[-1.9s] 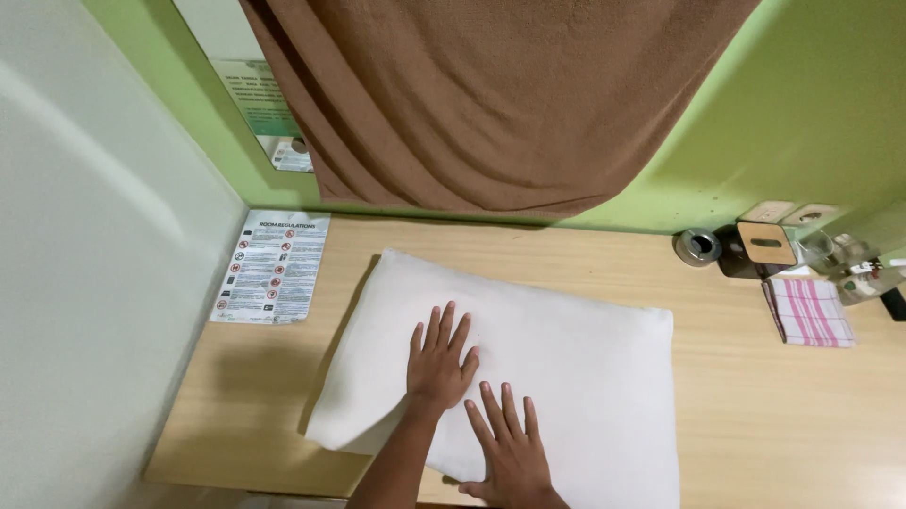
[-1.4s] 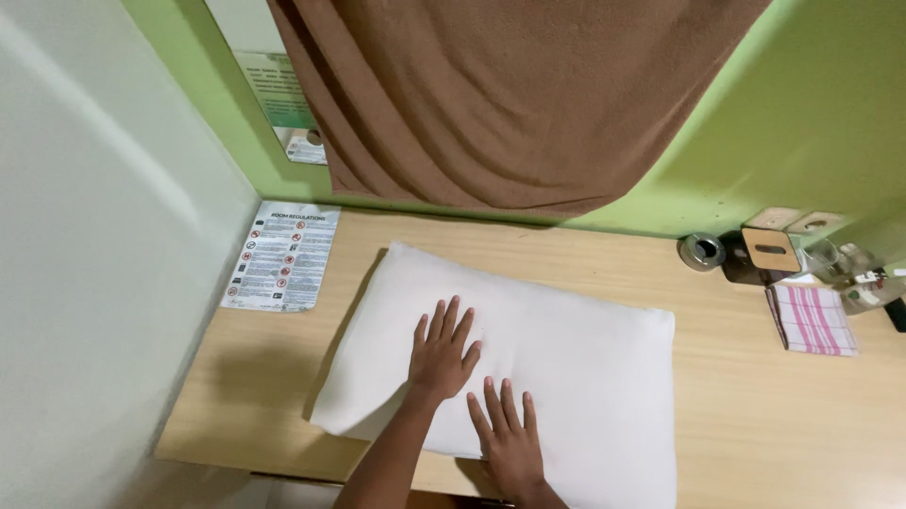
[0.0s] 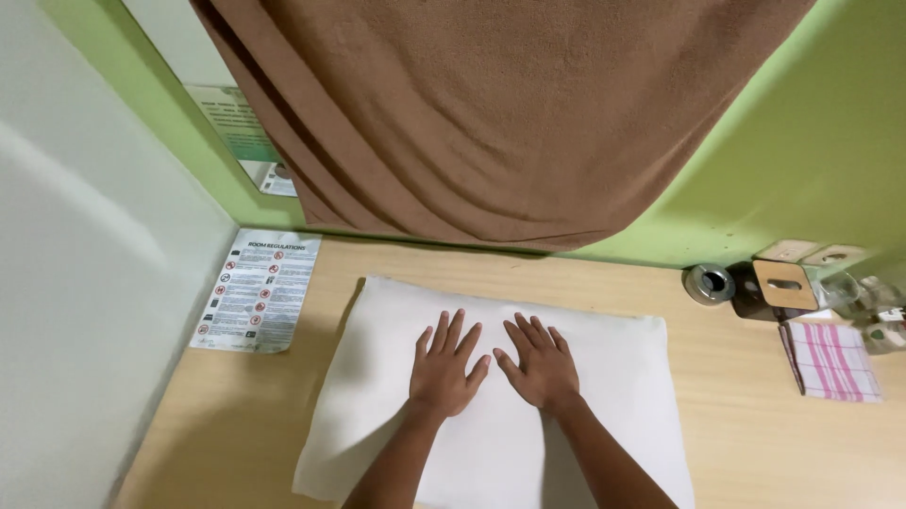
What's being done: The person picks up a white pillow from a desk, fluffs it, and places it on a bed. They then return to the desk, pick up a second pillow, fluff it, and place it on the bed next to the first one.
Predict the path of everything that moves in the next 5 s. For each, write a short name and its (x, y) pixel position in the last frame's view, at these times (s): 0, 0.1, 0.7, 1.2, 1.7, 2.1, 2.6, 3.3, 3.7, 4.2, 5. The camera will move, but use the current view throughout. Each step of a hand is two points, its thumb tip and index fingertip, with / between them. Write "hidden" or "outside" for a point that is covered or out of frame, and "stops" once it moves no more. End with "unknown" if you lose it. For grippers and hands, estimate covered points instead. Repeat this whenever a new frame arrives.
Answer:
white pillow: (495, 410) (495, 405) (499, 377) (501, 383) (500, 385) (503, 409) (510, 428) (519, 347) (527, 324) (534, 336) (529, 336)
left hand: (485, 359)/(475, 323) (484, 357)/(475, 322) (478, 344)/(473, 310) (481, 347)/(476, 315) (485, 353)/(476, 316) (479, 343)/(482, 322) (490, 355)/(487, 352) (494, 323)/(488, 312) (486, 359)/(485, 342) (478, 291)/(455, 264) (458, 305)/(452, 279)
right hand: (499, 352)/(510, 322) (495, 343)/(508, 314) (481, 310)/(491, 280) (485, 314)/(484, 300) (490, 309)/(486, 298) (493, 344)/(492, 325) (520, 391)/(521, 337) (546, 325)/(541, 297) (542, 359)/(531, 329) (543, 371)/(538, 339) (541, 302)/(557, 272)

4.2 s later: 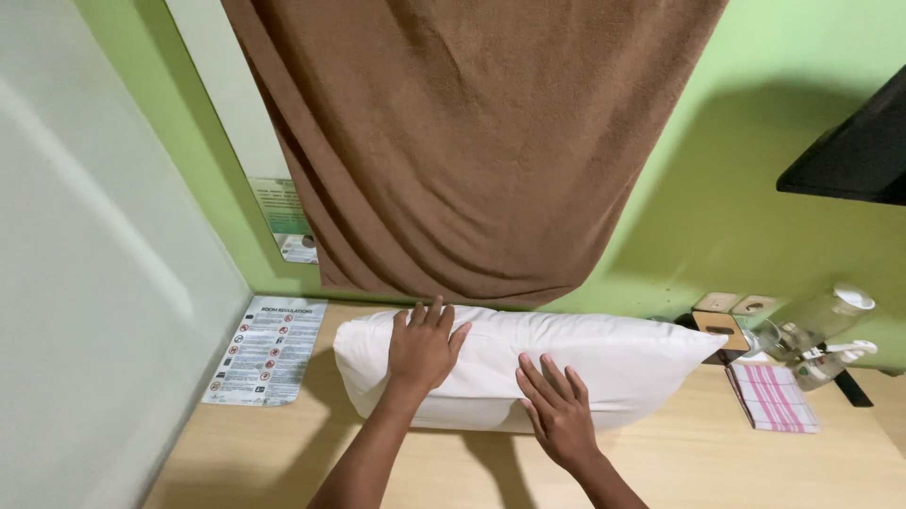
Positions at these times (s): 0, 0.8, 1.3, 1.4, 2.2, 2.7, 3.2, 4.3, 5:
left hand: (467, 329)/(448, 308) (450, 338)/(445, 319) (451, 341)/(447, 322) (449, 339)/(446, 321) (408, 341)/(384, 323) (474, 378)/(461, 342) (460, 360)/(447, 331) (500, 398)/(486, 322) (503, 383)/(490, 323)
right hand: (526, 402)/(519, 370) (520, 338)/(533, 316) (607, 333)/(620, 321) (591, 337)/(595, 323) (481, 352)/(485, 331) (485, 351)/(489, 330) (484, 356)/(488, 334) (518, 415)/(506, 318) (491, 392)/(509, 318)

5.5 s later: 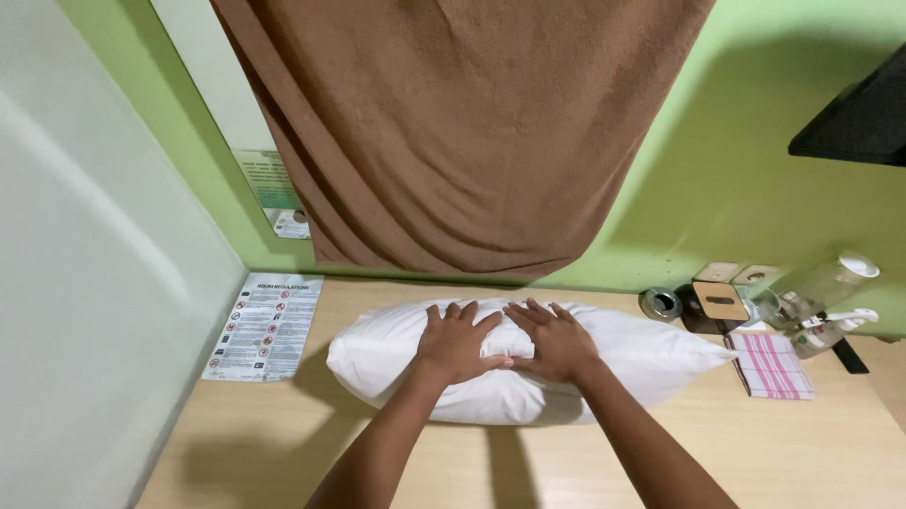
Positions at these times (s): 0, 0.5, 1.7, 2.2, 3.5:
white pillow: (521, 359) (519, 367) (525, 369) (531, 374) (527, 402)
left hand: (509, 366)/(496, 313) (505, 361)/(504, 324) (502, 363)/(491, 324) (514, 380)/(499, 324) (508, 401)/(517, 368)
right hand: (505, 367)/(508, 307) (504, 362)/(512, 320) (507, 368)/(519, 326) (522, 405)/(533, 320) (538, 405)/(547, 367)

